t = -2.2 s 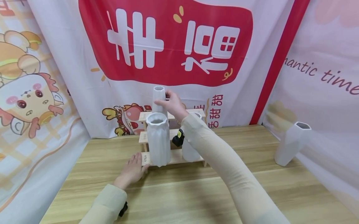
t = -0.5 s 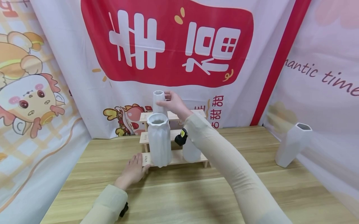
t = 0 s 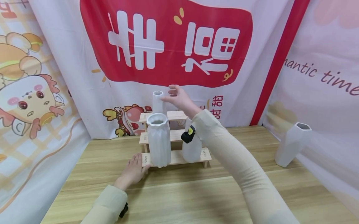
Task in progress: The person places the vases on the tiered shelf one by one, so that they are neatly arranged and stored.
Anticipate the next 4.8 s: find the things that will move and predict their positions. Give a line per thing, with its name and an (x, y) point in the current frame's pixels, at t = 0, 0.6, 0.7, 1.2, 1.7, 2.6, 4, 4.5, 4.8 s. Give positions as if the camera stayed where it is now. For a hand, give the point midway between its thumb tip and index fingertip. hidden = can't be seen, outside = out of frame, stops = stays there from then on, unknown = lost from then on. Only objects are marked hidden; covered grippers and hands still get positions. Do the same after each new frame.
right hand: (162, 93) (179, 85) (182, 84) (204, 85) (223, 87) (266, 97) (303, 122) (303, 129) (301, 132)

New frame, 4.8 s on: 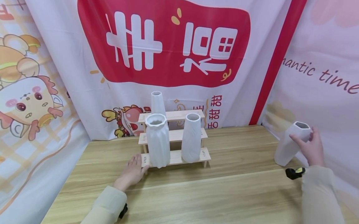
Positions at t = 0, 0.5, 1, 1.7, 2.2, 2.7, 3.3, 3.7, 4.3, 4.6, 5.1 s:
white faceted vase: (291, 144) (291, 144) (291, 144) (281, 133) (263, 120) (240, 111) (217, 110) (203, 110) (193, 110) (190, 110) (186, 111)
right hand: (300, 131) (294, 132) (293, 133) (282, 122) (264, 108) (242, 98) (217, 96) (203, 97) (192, 99) (188, 100) (185, 99)

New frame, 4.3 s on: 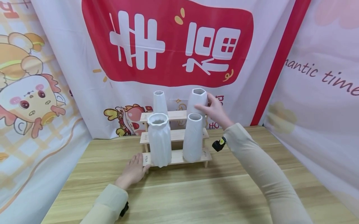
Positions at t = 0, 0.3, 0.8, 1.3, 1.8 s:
white faceted vase: (196, 110) (193, 110) (189, 110) stops
right hand: (195, 99) (190, 99) (187, 99) stops

